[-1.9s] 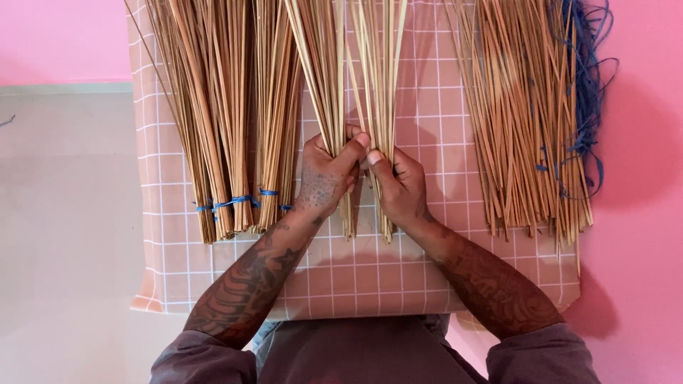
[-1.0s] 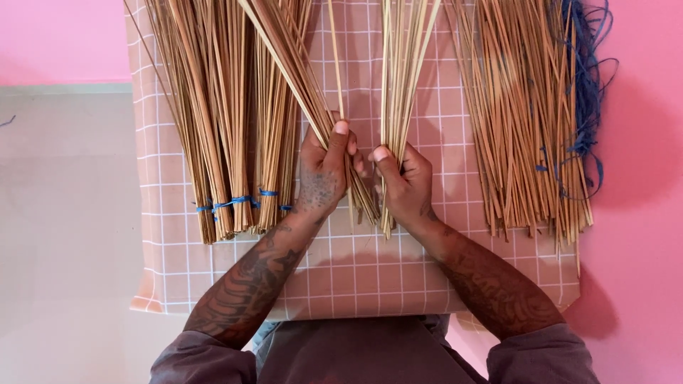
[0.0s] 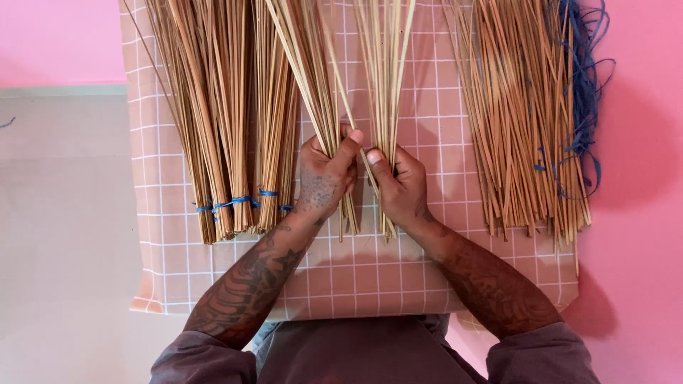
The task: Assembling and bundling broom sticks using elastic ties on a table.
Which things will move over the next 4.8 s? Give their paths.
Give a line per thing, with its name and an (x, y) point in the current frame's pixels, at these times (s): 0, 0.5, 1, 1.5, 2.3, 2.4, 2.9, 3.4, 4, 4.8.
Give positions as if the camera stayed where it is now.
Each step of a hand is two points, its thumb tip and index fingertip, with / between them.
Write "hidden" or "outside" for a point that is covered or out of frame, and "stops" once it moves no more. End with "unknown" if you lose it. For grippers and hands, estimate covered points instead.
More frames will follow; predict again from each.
bundle of thin broom sticks: (312, 64) (294, 59) (302, 53) (303, 57) (477, 58) (473, 62) (464, 73) (441, 67) (438, 64) (400, 66)
handful of loose broom sticks: (385, 69) (465, 42) (488, 59) (490, 59) hidden hidden hidden hidden hidden hidden
left hand: (358, 132)/(360, 139) (335, 122)/(342, 143) (345, 121)/(355, 147) (346, 124)/(351, 144) (424, 165)/(410, 161) (428, 173)/(407, 175) (427, 169)/(420, 163) (416, 158)/(391, 165) (408, 153)/(386, 155) (387, 156)/(383, 155)
right hand: (373, 144)/(373, 163) (447, 98)/(441, 116) (486, 111)/(505, 88) (489, 112)/(505, 85) (398, 77)/(404, 79) (382, 86)/(397, 94) (371, 128)/(407, 73) (353, 106)/(372, 108) (353, 98)/(377, 84) (316, 121)/(339, 84)

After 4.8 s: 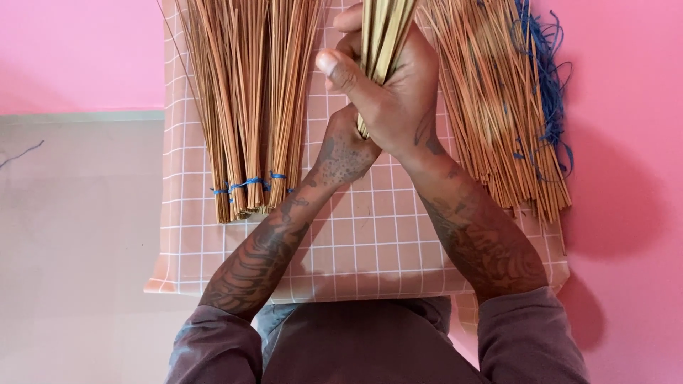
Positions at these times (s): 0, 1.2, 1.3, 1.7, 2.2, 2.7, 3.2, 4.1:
bundle of thin broom sticks: (384, 37) (395, 41) (400, 42) (414, 43) (412, 43) (412, 46) (409, 42) (403, 46)
left hand: (380, 129)/(377, 129) (391, 151)/(377, 152) (389, 152)/(379, 154) (388, 154)/(382, 153) (386, 157)/(378, 157) (384, 159)/(376, 157) (392, 134)/(378, 142) (388, 147)/(376, 151)
right hand: (322, 57)/(339, 30) (339, 56)/(358, 24) (348, 61)/(367, 53) (359, 52)/(379, 48) (355, 73)/(363, 57) (348, 85)/(352, 44) (341, 86)/(354, 78) (340, 94)/(343, 85)

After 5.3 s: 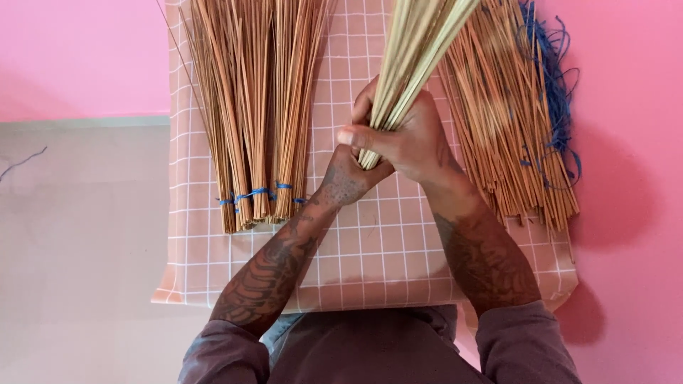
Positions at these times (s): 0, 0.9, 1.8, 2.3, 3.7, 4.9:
bundle of thin broom sticks: (413, 59) (408, 62) (433, 54) (407, 63) (175, 105) (188, 169)
left hand: (397, 156)/(392, 132) (381, 158)/(373, 148) (397, 163)/(394, 160) (399, 158)/(400, 128) (347, 138)/(342, 182) (414, 262)/(402, 256)
right hand: (337, 131)/(352, 110) (334, 104)/(354, 125) (363, 97)/(373, 125) (334, 125)/(352, 150) (358, 202)/(372, 188) (384, 186)/(391, 179)

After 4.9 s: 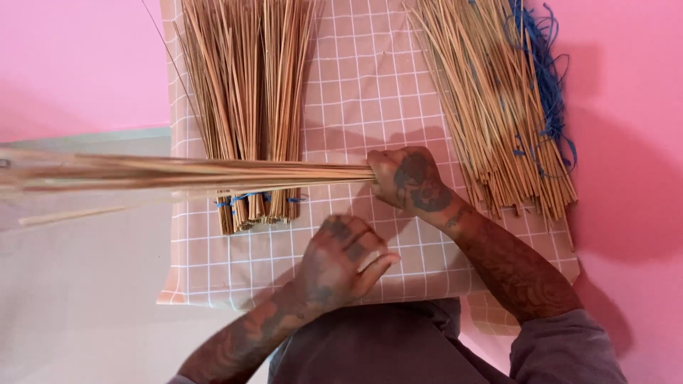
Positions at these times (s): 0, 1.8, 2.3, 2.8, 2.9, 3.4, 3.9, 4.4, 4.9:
bundle of thin broom sticks: (181, 174) (201, 252) (208, 252) (210, 256) (210, 256) (219, 259) (233, 255) (236, 258) (242, 256)
blue elastic tie: hidden hidden hidden hidden hidden (586, 125) (428, 155) (402, 173) (380, 188)
left hand: (398, 253)/(386, 248) (354, 211)/(341, 193) (358, 216)/(345, 195) (361, 221)/(347, 202) (359, 221)/(347, 203) (364, 221)/(354, 201) (377, 221)/(370, 181) (377, 224)/(372, 171) (375, 225)/(371, 169)
right hand: (374, 182)/(380, 174) (574, 151)/(579, 158) (592, 138)/(590, 134) (558, 143)/(558, 149) (562, 139)/(559, 143) (577, 118)/(595, 118) (444, 166)/(431, 158) (389, 177)/(396, 188) (392, 177)/(379, 179)

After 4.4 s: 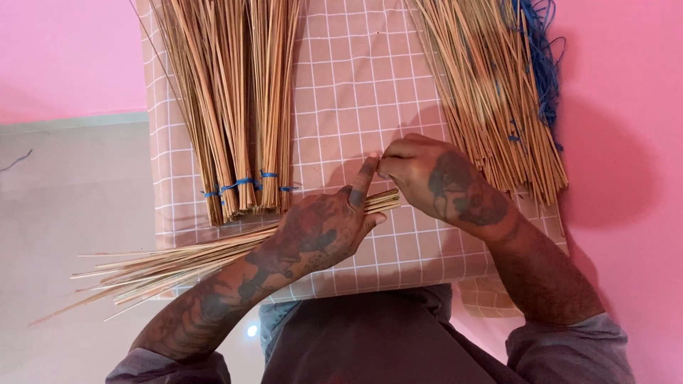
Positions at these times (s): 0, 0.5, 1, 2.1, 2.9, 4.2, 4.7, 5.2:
bundle of thin broom sticks: (229, 252) (237, 250) (236, 251) (233, 251) (236, 249) (227, 238) (220, 242) (230, 235)
blue elastic tie: (404, 160) (380, 177) (371, 187) (373, 187) hidden (352, 182) stops
left hand: (377, 214)/(370, 159) (376, 214)/(370, 156) (375, 221)/(370, 176) (374, 221)/(370, 178) (370, 206)/(364, 195) (358, 197)/(354, 173) (357, 191)/(345, 182) (360, 198)/(346, 189)
right hand: (388, 165)/(395, 176) (392, 165)/(379, 167) (383, 174)/(379, 182) (386, 175)/(383, 178) (377, 187)/(367, 191) (365, 199)/(354, 195) (367, 203)/(362, 197) (366, 195)/(359, 193)

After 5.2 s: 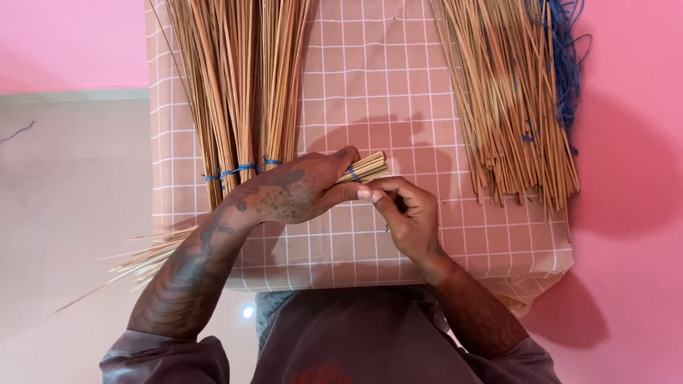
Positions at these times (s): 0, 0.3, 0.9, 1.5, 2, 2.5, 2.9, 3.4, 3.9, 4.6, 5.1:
bundle of thin broom sticks: (229, 222) (233, 222) (234, 219) (243, 212) (243, 216) (227, 222) (207, 222) (210, 211) (221, 216) (240, 210) (243, 217)
blue elastic tie: (353, 174) (357, 182) (362, 186) (354, 178) (369, 185) (377, 198) (372, 194) (358, 162) (361, 167) (366, 172) (365, 181)
left hand: (366, 191)/(352, 181) (365, 206)/(360, 183) (372, 208)/(361, 191) (341, 194)/(377, 169) (355, 175)/(379, 183) (365, 194)/(361, 218) (362, 198)/(355, 212) (362, 174)/(349, 177) (359, 163)/(344, 186) (354, 162)/(347, 188) (360, 172)/(366, 200)
right hand: (372, 188)/(365, 186) (371, 185)/(367, 189) (367, 177)/(376, 185) (376, 177)/(378, 183) (375, 177)/(386, 171) (375, 165)/(376, 160) (376, 158)/(377, 160) (363, 172)/(360, 176) (378, 188)/(367, 183) (380, 187)/(367, 188) (368, 182)/(372, 198)

